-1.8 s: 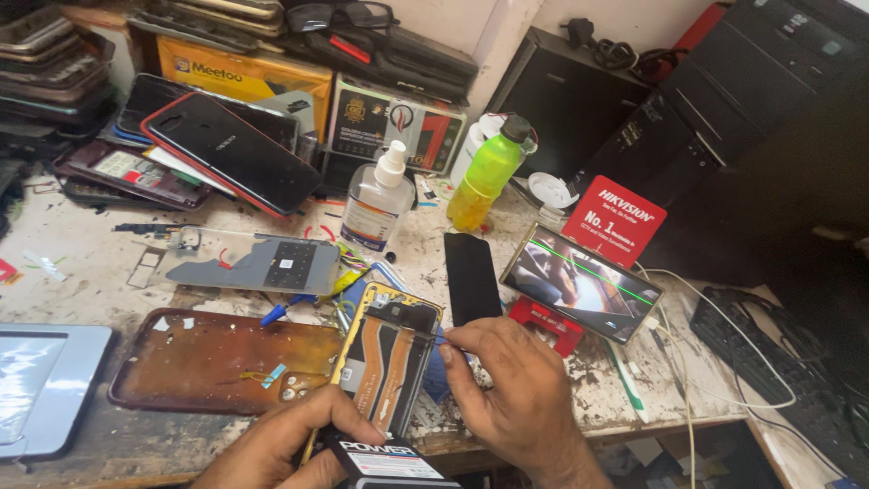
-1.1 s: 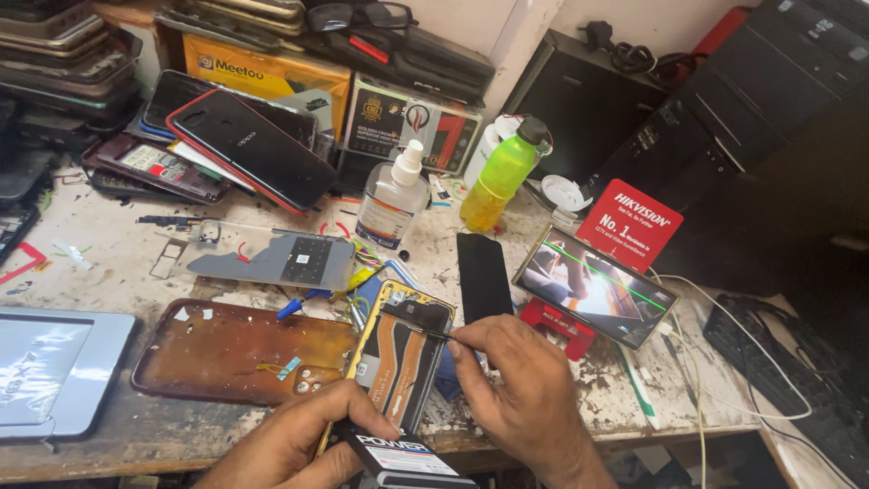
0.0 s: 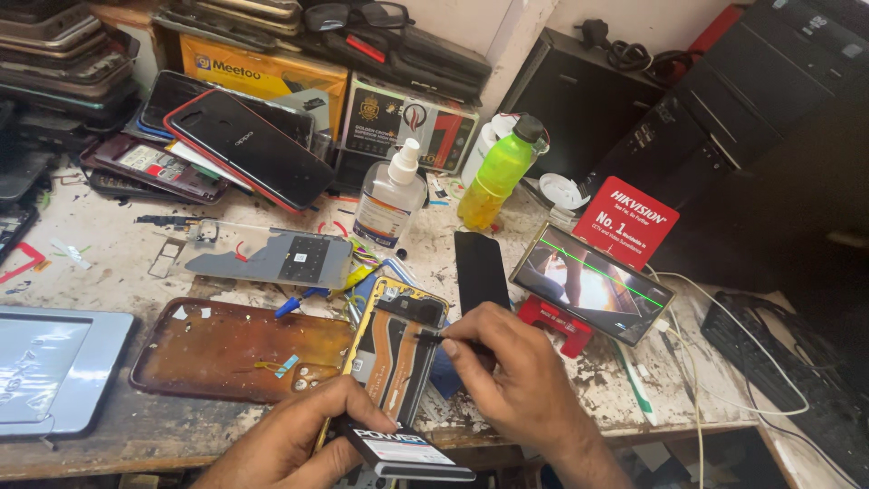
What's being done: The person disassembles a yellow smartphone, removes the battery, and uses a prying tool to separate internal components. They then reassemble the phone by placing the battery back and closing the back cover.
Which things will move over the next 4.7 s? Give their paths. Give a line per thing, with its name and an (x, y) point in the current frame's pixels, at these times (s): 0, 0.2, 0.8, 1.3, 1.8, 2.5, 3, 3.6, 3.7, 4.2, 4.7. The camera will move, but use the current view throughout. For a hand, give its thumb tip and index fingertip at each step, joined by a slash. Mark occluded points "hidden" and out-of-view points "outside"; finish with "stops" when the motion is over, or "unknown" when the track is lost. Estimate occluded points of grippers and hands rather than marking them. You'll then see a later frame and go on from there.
opened yellow smartphone: (384, 376) (385, 376) (381, 376) (381, 377) (380, 377) (367, 378) (375, 378) stops
black tweezers: (459, 342) (456, 360) (433, 363) (441, 365) (440, 370) (434, 361) (436, 369) (438, 365) (437, 364) (438, 372) (437, 361)
right hand: (451, 350)/(451, 340) (435, 365)/(437, 337) (410, 365)/(405, 327) (411, 363)/(402, 349) (410, 365)/(408, 329) (405, 357)/(401, 329) (405, 360)/(398, 346) (404, 355)/(406, 328) (402, 355)/(404, 327) (402, 359)/(396, 343) (403, 340)/(413, 325)

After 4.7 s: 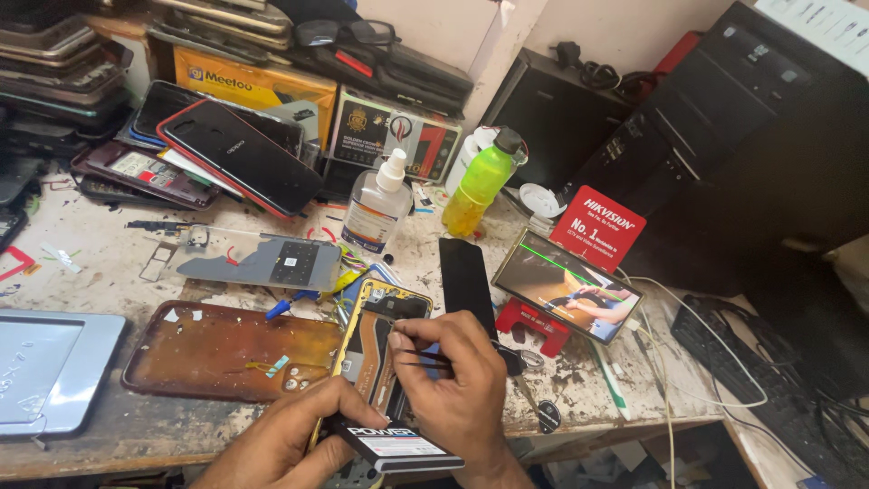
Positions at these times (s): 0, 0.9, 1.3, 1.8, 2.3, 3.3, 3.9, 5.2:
black POWER phone battery: (396, 447) (404, 452) (402, 457) (385, 464) (395, 440) (397, 442) (395, 438) (400, 450)
black tweezers: (429, 359) (403, 361) (407, 380) (374, 398) (454, 333) (439, 344) (434, 350) (450, 353)
left hand: (347, 448)/(366, 425) (346, 452)/(368, 427) (345, 454)/(369, 431) (350, 456)/(366, 402) (344, 451)/(373, 421) (346, 452)/(370, 425) (347, 446)/(370, 421) (349, 458)/(368, 433)
right hand: (396, 339)/(405, 325) (391, 336)/(403, 330) (388, 342)/(421, 329) (388, 355)/(400, 345) (430, 353)/(449, 325) (435, 356)/(434, 337) (432, 361)/(432, 342) (447, 365)/(446, 348)

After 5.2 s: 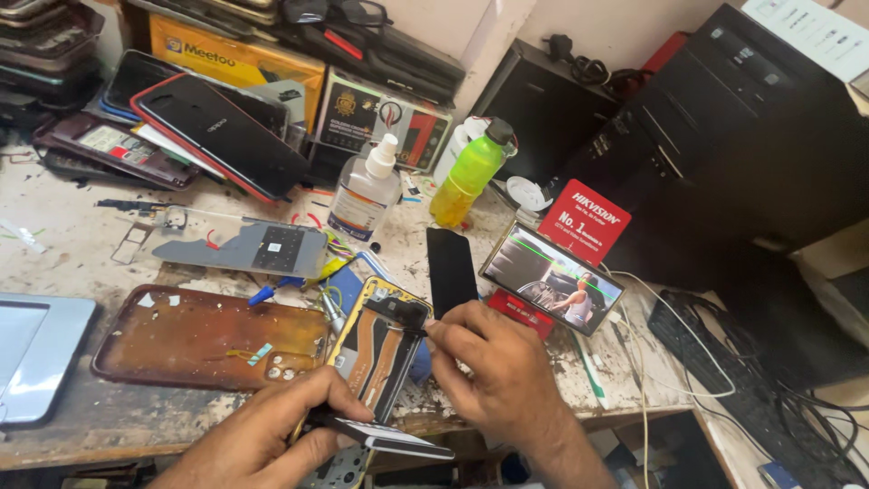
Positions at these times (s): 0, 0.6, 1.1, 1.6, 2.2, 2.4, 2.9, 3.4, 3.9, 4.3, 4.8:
black tweezers: (437, 340) (437, 339) (430, 351) (430, 341) (431, 348) (435, 350) (423, 349) (420, 345) (427, 352) (420, 350) (415, 345)
right hand: (434, 352)/(433, 334) (431, 348)/(432, 336) (427, 360)/(432, 351) (426, 363)/(420, 339) (426, 357)/(433, 340) (428, 360)/(438, 344) (417, 360)/(424, 348) (413, 357)/(422, 343) (420, 359)/(433, 347) (413, 354)/(424, 345) (411, 353)/(418, 347)

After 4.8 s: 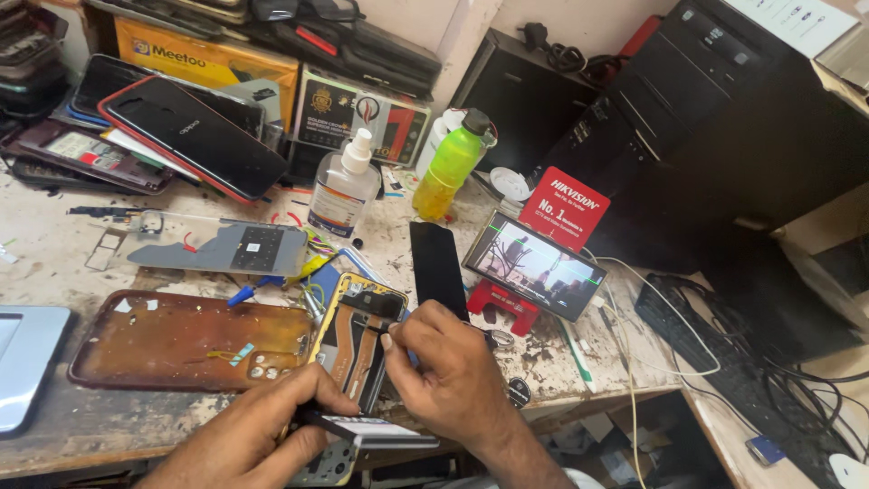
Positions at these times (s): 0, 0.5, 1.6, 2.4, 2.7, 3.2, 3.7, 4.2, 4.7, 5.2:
black POWER phone battery: (369, 429) (370, 424) (353, 446) (375, 449) (363, 455) (378, 446) (376, 442) (374, 450) (374, 456) (366, 449)
black tweezers: (395, 337) (401, 333) (349, 394) (392, 372) (351, 361) (361, 373) (379, 382) (381, 374) (385, 397) (398, 380)
left hand: (319, 440)/(342, 413) (325, 436)/(343, 409) (312, 437)/(334, 420) (313, 444)/(340, 415) (296, 443)/(336, 417) (315, 445)/(342, 417) (319, 447)/(344, 420) (313, 446)/(343, 417) stops
right hand: (391, 345)/(398, 339) (383, 336)/(397, 321) (364, 371)/(374, 352) (361, 332)/(374, 322) (359, 332)/(371, 330) (361, 334)/(366, 323) (365, 336)/(374, 325) (359, 334)/(368, 330) (368, 346)/(370, 337) (361, 345)/(370, 328)

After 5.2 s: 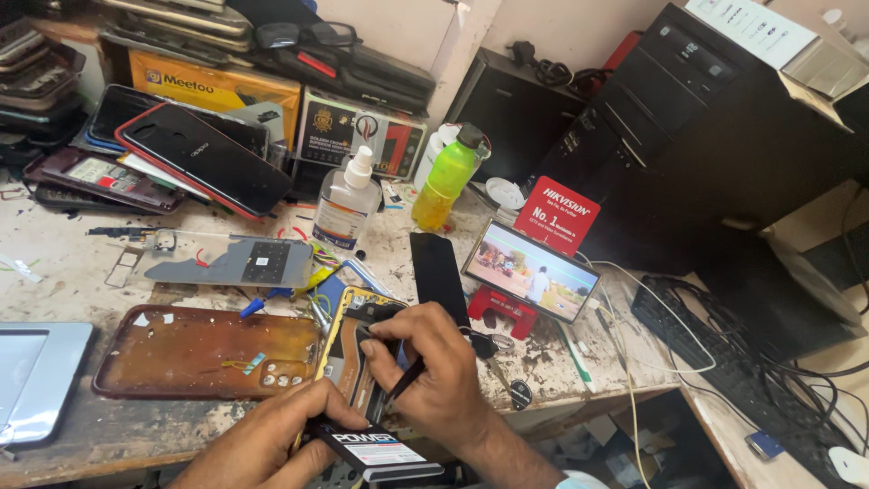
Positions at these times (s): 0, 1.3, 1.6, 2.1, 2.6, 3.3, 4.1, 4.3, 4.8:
opened yellow smartphone: (344, 386) (338, 389) (346, 387) (338, 387) (333, 400) (343, 413) (365, 431) (364, 429) (372, 434)
black POWER phone battery: (376, 451) (371, 449) (369, 442) (343, 454) (337, 463) (364, 462) (368, 419) (367, 417) (374, 421)
black tweezers: (406, 379) (415, 371) (434, 361) (442, 380) (456, 377) (457, 361) hidden hidden hidden
left hand: (321, 453)/(346, 423) (322, 457)/(345, 428) (323, 452)/(345, 425) (300, 459)/(330, 428) (313, 464)/(323, 438) (328, 481)/(328, 451) (359, 480)/(333, 351) (356, 475)/(330, 349) (357, 473)/(342, 367)
right hand: (370, 348)/(378, 332) (374, 373)/(378, 364) (403, 363)/(405, 360) (428, 360)/(431, 349) (450, 356)/(456, 326) (432, 482)/(426, 436) (397, 380)/(397, 350) (395, 378)/(418, 325) (411, 369)/(399, 363)

